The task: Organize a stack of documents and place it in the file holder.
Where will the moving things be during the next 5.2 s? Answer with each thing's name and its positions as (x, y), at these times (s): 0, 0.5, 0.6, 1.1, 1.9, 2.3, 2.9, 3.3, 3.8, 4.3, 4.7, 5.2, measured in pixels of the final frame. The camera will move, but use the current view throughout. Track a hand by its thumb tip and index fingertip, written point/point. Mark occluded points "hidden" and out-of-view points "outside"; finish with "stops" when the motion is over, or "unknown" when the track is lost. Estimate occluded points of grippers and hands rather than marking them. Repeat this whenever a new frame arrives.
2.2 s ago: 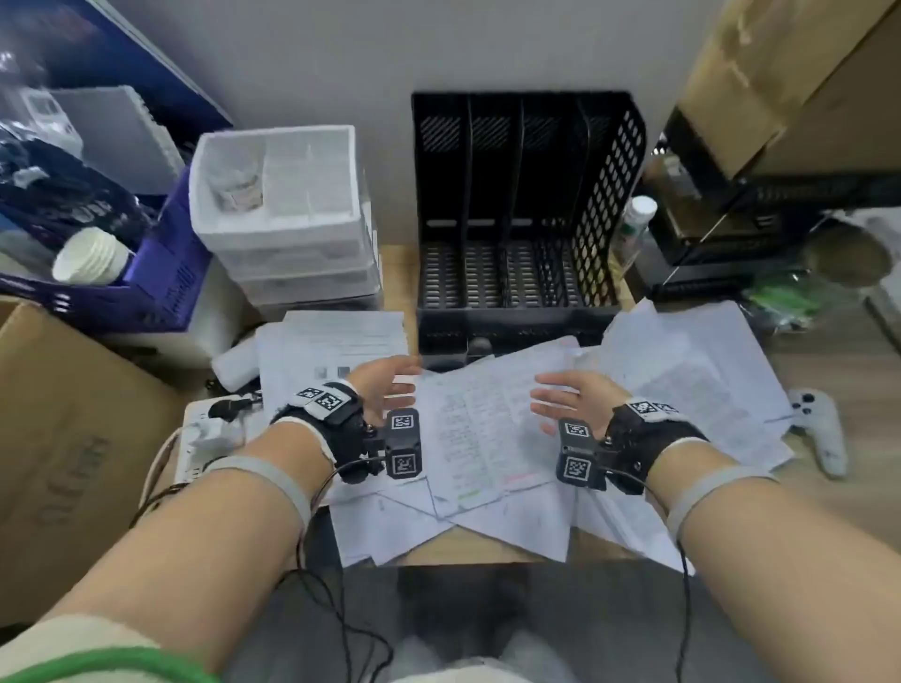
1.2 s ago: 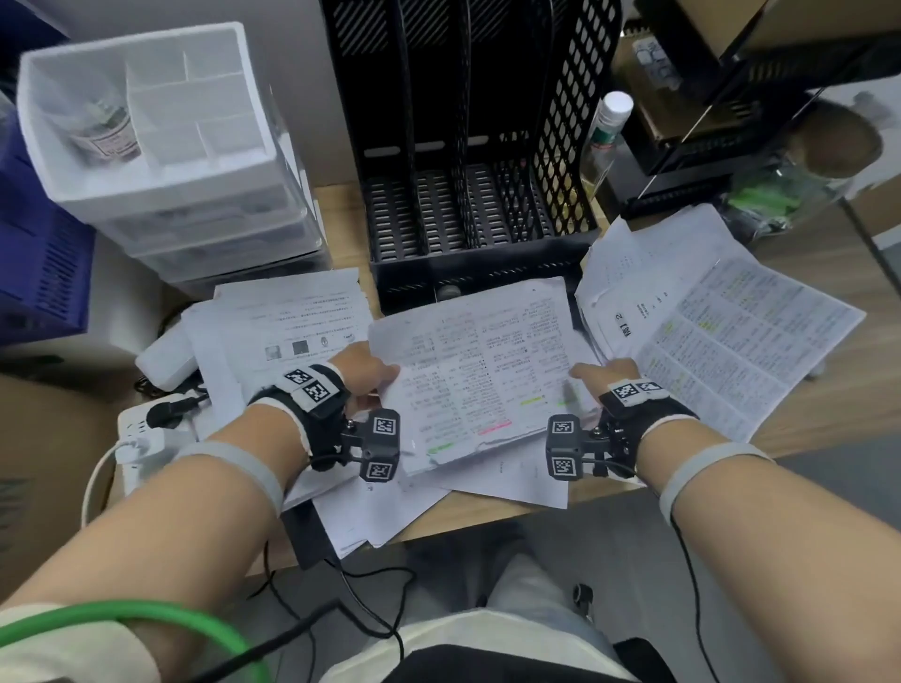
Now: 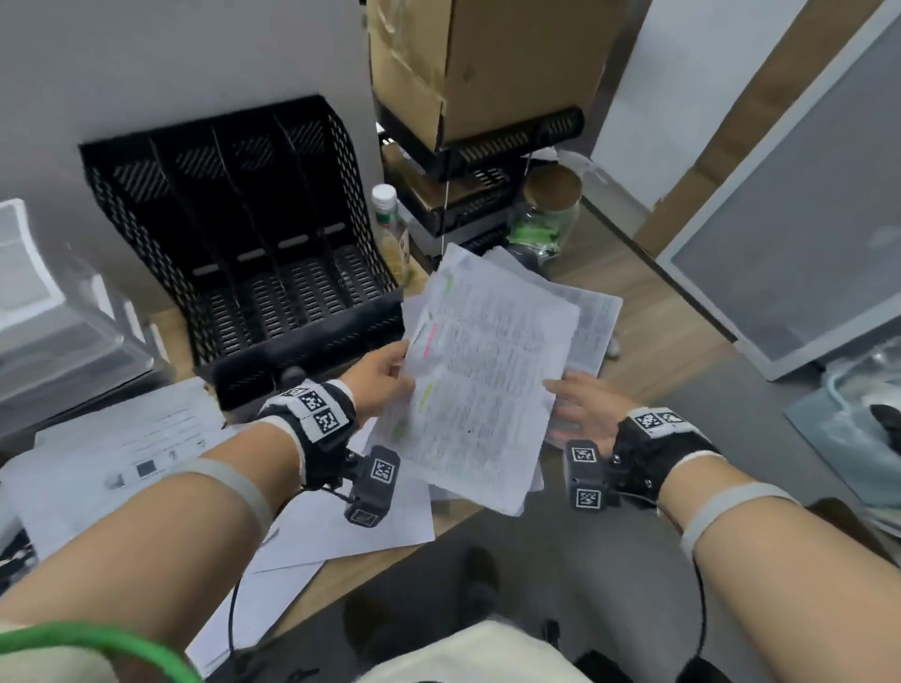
stack of highlighted notes: (481, 377) (562, 354) (552, 360) (558, 360) (385, 326) (348, 346) (314, 349) (321, 366) (315, 371) (332, 377) (360, 343) (360, 382)
sheet with dense text columns: hidden hidden hidden hidden (474, 447) (465, 420) (464, 345) (478, 392) (458, 384) (486, 392) (489, 386) hidden
left hand: (414, 387)/(432, 361) (461, 383)/(446, 361) (462, 377)/(439, 353) (469, 388)/(480, 381) (328, 358)/(319, 349) (303, 377)/(293, 366) (277, 387)/(273, 380) (274, 402)/(274, 392) (264, 399)/(267, 388) (274, 395)/(279, 388) (310, 353)/(315, 356) (296, 356)/(324, 358)
right hand: (539, 387)/(541, 378) (609, 358)/(600, 360) (601, 356)/(591, 348) (592, 360)/(585, 357) (518, 439)/(541, 444) (504, 421)/(500, 401) (466, 418)/(436, 397) (475, 458)/(449, 441) (459, 430)/(473, 432) (532, 440)/(520, 424) (504, 340)/(506, 346) (406, 329)/(411, 325)

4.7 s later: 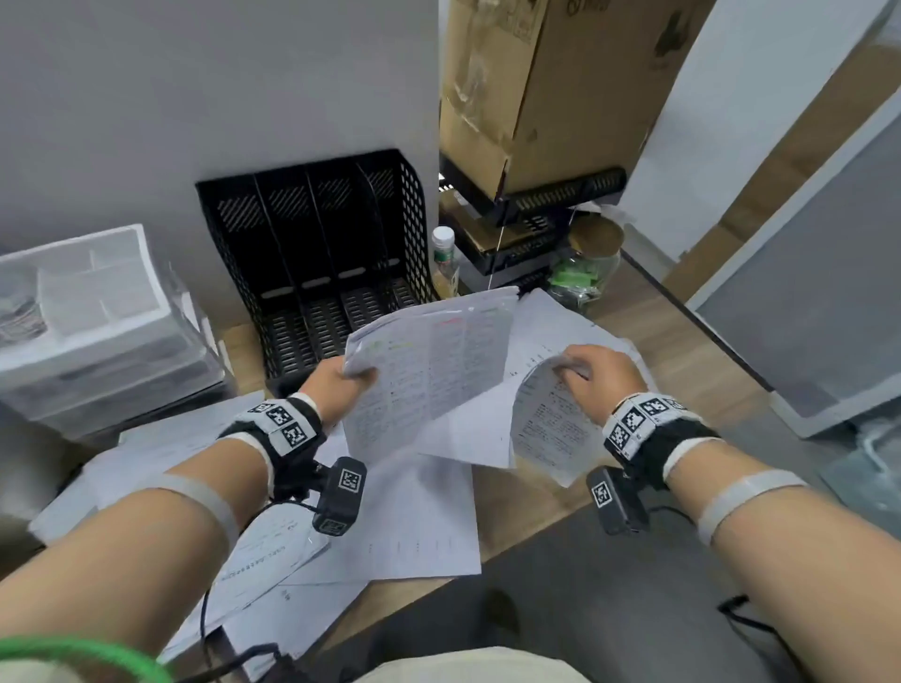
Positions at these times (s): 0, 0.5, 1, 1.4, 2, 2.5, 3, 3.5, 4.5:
stack of highlighted notes: (427, 366) (433, 402) (383, 397) (394, 387) (383, 431) (404, 436) (381, 396) (305, 328) (263, 226)
left hand: (381, 373)/(382, 377) (376, 374)/(396, 378) (325, 410)/(326, 399) (309, 409)/(312, 398) (323, 436)/(317, 422) (337, 441)/(332, 427) (310, 432)/(320, 435) (255, 397)/(280, 379) (298, 354)/(248, 315)
right hand: (560, 372)/(561, 378) (471, 356)/(475, 353) (429, 365)/(430, 339) (459, 387)/(462, 379) (447, 437)/(444, 419) (454, 437)/(458, 420) (431, 334)/(430, 349) (212, 274)/(281, 289) (249, 199)/(247, 187)

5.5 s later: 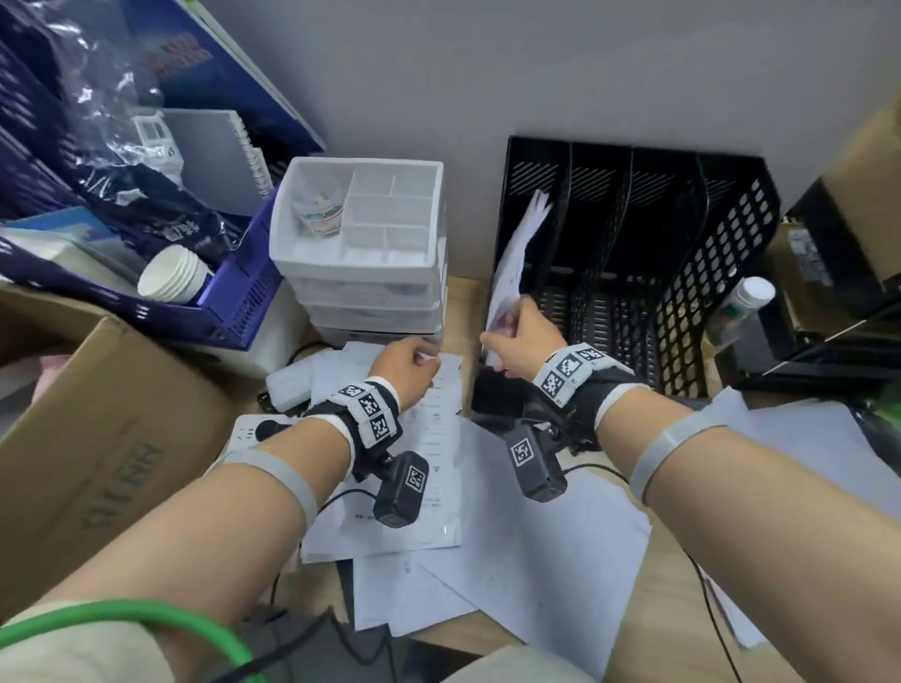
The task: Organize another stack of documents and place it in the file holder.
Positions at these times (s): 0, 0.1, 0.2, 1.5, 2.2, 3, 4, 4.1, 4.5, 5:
stack of highlighted notes: (512, 275) (527, 287) stops
stack of instruction sheets with pictures: (415, 451) (415, 451) (415, 451) (477, 422) (595, 519) (614, 567) (619, 548) (611, 543) (611, 544) (608, 551)
stack of contract papers with title page: (479, 542) (479, 542) (479, 542) (479, 542) (479, 542) (479, 542) (479, 542) (479, 542) (438, 545) (438, 538)
left hand: (436, 357)/(434, 358) (394, 389)/(392, 384) (361, 421)/(349, 403) (422, 378)/(423, 394) (464, 476)/(468, 463) (446, 496)/(461, 477) (420, 472)/(419, 454) (403, 489)/(403, 470) (376, 508)/(371, 479) (385, 503)/(385, 498)
right hand: (485, 336)/(498, 331) (477, 394)/(476, 401) (465, 450)/(470, 456) (549, 353)/(612, 309) (675, 568)/(674, 547) (700, 589)/(689, 584) (699, 582)/(691, 575) (697, 579)/(686, 573) (692, 572)/(680, 568) (691, 583)/(678, 565)

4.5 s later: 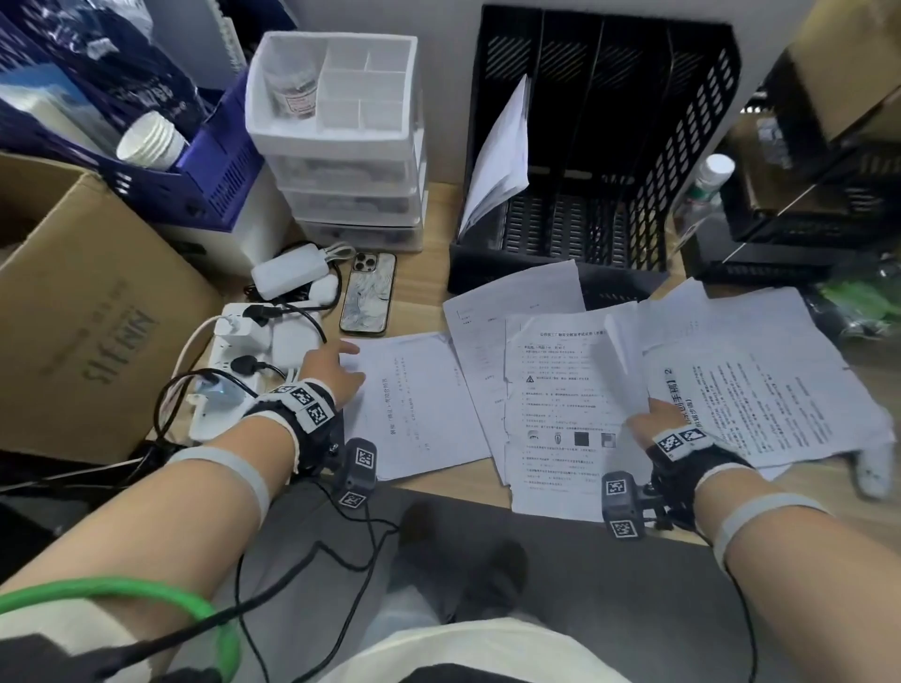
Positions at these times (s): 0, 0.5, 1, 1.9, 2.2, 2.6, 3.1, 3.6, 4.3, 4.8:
stack of instruction sheets with pictures: (574, 411) (571, 417) (571, 422) (643, 406) (708, 401) (683, 315) (689, 298) (663, 268) (748, 305) (699, 336)
stack of contract papers with title page: (415, 401) (415, 397) (349, 326) (460, 351) (475, 403) stops
text sheets with bold heading: (767, 383) (767, 383) (767, 383) (767, 383) (767, 383) (767, 383) (826, 387) (837, 389) outside hidden
left hand: (359, 374)/(354, 353) (366, 367)/(367, 368) (261, 302)/(274, 310) (412, 313)/(388, 285) (648, 322)/(611, 273) (640, 299)/(638, 300) (647, 288)/(645, 297) (621, 265)/(625, 272) (706, 303)/(710, 319) (642, 298)/(655, 299)
right hand: (641, 422)/(633, 425) (640, 431)/(631, 423) (625, 417)/(627, 409) (718, 448)/(721, 430) (781, 446)/(790, 429) (787, 468)/(782, 446) (695, 481)/(710, 413) (751, 444)/(745, 450) (794, 314)/(761, 322) (715, 312)/(745, 272)

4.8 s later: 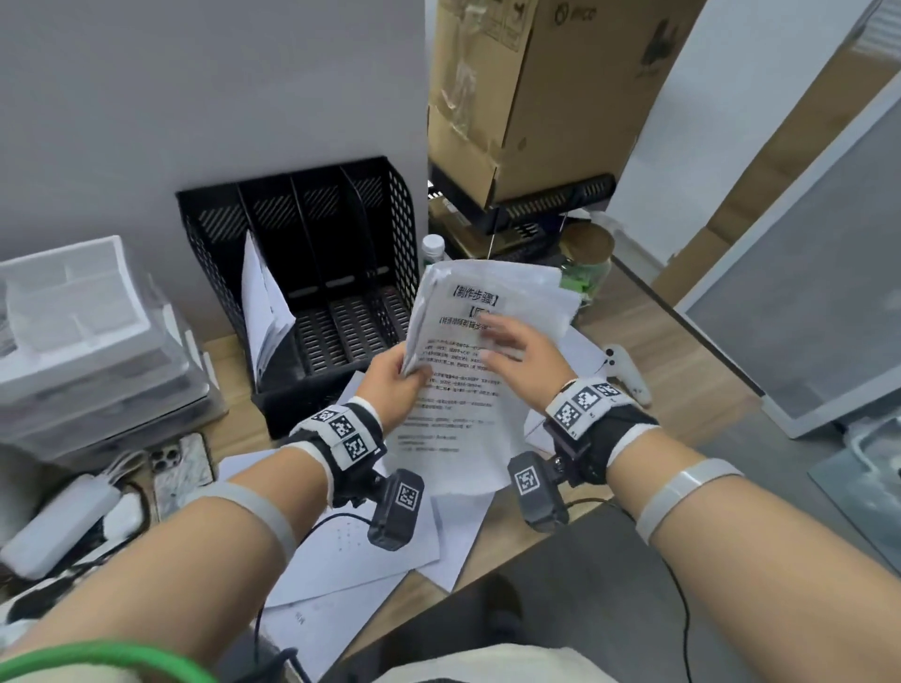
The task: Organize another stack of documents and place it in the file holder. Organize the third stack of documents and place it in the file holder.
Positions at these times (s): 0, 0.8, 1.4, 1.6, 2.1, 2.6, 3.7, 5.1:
stack of instruction sheets with pictures: (479, 373) (424, 359) (415, 350) (390, 304) (331, 288) (206, 240) (283, 234) (261, 300)
stack of contract papers with title page: (345, 542) (345, 542) (345, 542) (345, 542) (345, 542) (345, 542) (345, 542) (364, 474)
left hand: (429, 365)/(437, 362) (411, 369)/(406, 360) (401, 399)/(402, 382) (372, 366)/(373, 366) (355, 375)/(364, 319) (341, 386)/(282, 308) (255, 355)/(234, 316) (281, 524)/(276, 515)
right hand: (476, 354)/(479, 316) (464, 384)/(466, 349) (470, 354)/(467, 358) (451, 296)/(470, 279) (381, 272)/(392, 267) (324, 254)/(318, 232) (312, 291)/(322, 300) (447, 454)/(444, 446)

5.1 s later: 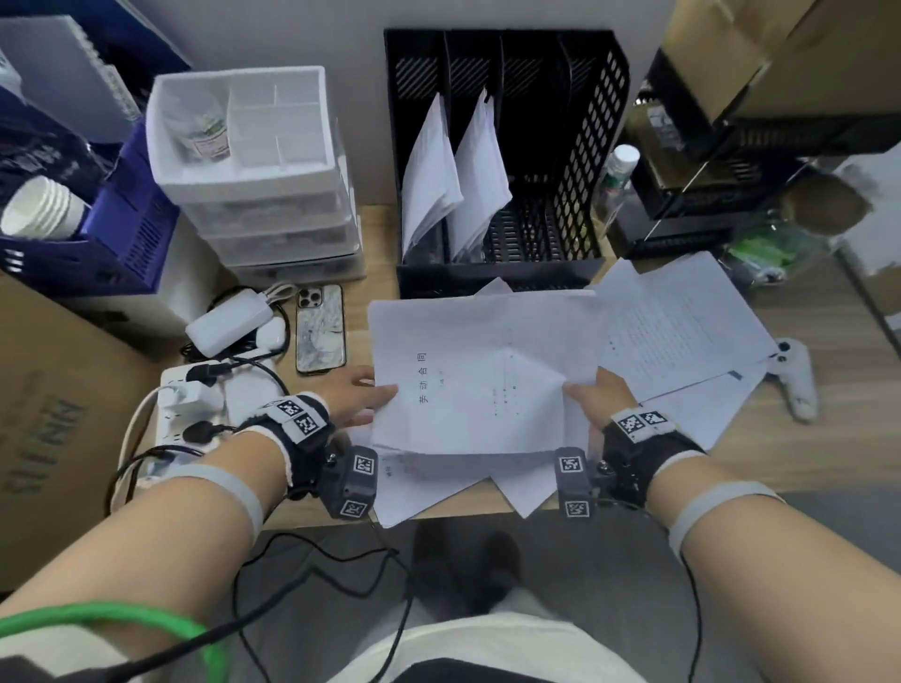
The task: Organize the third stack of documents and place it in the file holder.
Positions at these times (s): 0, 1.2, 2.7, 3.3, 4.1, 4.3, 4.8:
stack of contract papers with title page: (481, 373) (507, 375) (373, 254) (519, 260) (581, 333) (560, 336) (560, 322)
left hand: (397, 389)/(391, 380) (374, 417)/(344, 391) (311, 194)/(321, 215) (452, 239)/(427, 223) (545, 300)/(551, 281) (525, 304)/(528, 285) (519, 293)/(532, 275)
right hand: (570, 385)/(566, 377) (545, 337)/(539, 343) (426, 211)/(431, 200) (582, 229)/(579, 213) (681, 409)/(689, 406) (681, 388)/(683, 394) (652, 347)/(661, 363)

